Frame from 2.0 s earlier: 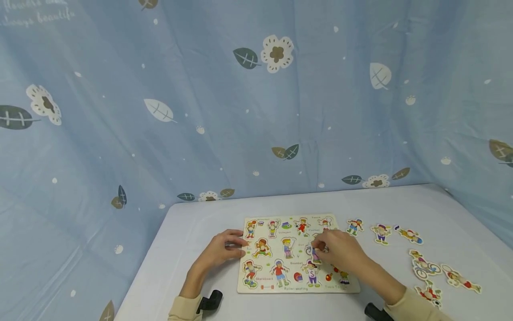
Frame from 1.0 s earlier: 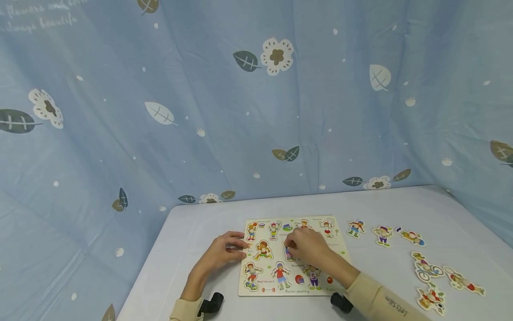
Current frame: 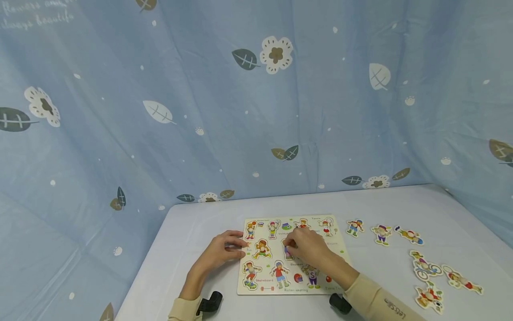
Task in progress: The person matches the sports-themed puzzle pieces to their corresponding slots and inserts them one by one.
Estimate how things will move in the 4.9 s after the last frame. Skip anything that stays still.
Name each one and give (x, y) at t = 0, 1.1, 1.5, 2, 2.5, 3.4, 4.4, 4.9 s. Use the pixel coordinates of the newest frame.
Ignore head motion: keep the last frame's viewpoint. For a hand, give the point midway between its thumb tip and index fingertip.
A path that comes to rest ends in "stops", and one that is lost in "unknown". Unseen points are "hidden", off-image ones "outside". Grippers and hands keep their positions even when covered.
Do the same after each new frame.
roller skater puzzle piece: (354, 227) (355, 229) (356, 229) (356, 228) (354, 228) (294, 267) (280, 276) (279, 276)
right hand: (285, 250) (335, 232) (354, 227) (358, 228) (355, 228) (286, 266) (274, 278) (275, 279)

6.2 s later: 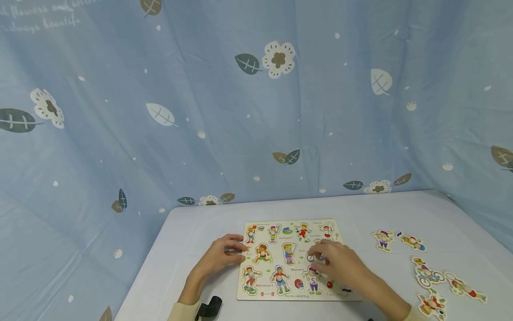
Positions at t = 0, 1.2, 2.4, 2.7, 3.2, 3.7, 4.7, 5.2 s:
baseball player puzzle piece: (383, 240) (383, 241) (340, 261) (316, 276) (313, 280) stops
right hand: (311, 264) (384, 242) (338, 264) (317, 281) (310, 283) (310, 284) (343, 276) (403, 268)

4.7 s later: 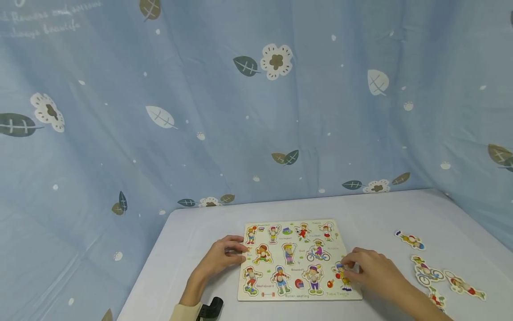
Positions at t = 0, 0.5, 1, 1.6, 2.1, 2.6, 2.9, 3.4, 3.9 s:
cyclist puzzle piece: (426, 270) (426, 270) (426, 271) (426, 271) (398, 265) (341, 255) (320, 252) stops
right hand: (343, 275) (402, 267) (420, 274) (427, 279) (397, 269) (339, 260) (323, 258) (313, 256) (314, 257)

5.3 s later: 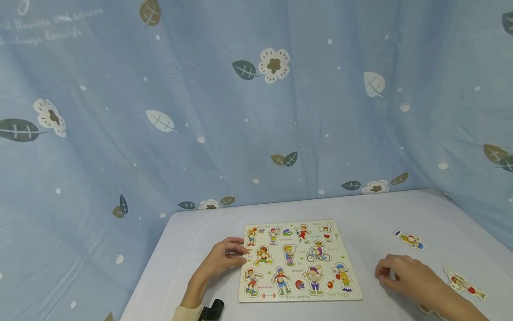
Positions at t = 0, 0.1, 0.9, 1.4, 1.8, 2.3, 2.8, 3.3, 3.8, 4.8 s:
soccer player puzzle piece: (427, 309) (427, 309) (431, 303) (429, 307) (428, 307) (427, 307) (411, 301) (374, 279) (349, 261) (304, 235)
right hand: (379, 283) (389, 286) (430, 307) (433, 312) (433, 311) (433, 311) (416, 303) (377, 281) (347, 261) (308, 239)

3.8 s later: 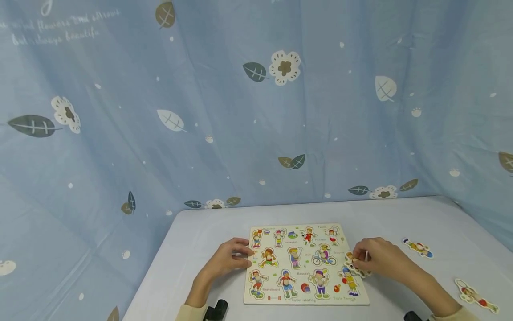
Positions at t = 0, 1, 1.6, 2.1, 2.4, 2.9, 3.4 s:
soccer player puzzle piece: (357, 265) (311, 237) stops
right hand: (354, 266) (314, 242) (308, 238) (308, 238) (308, 238) (309, 238) (318, 238)

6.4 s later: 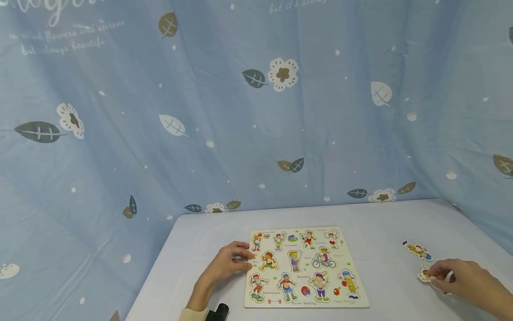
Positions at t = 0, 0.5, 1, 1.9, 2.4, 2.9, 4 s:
tennis player puzzle piece: (430, 276) (374, 252) (336, 238) stops
right hand: (432, 285) (373, 255) (338, 240) (331, 241) (330, 241) (347, 244) (417, 256)

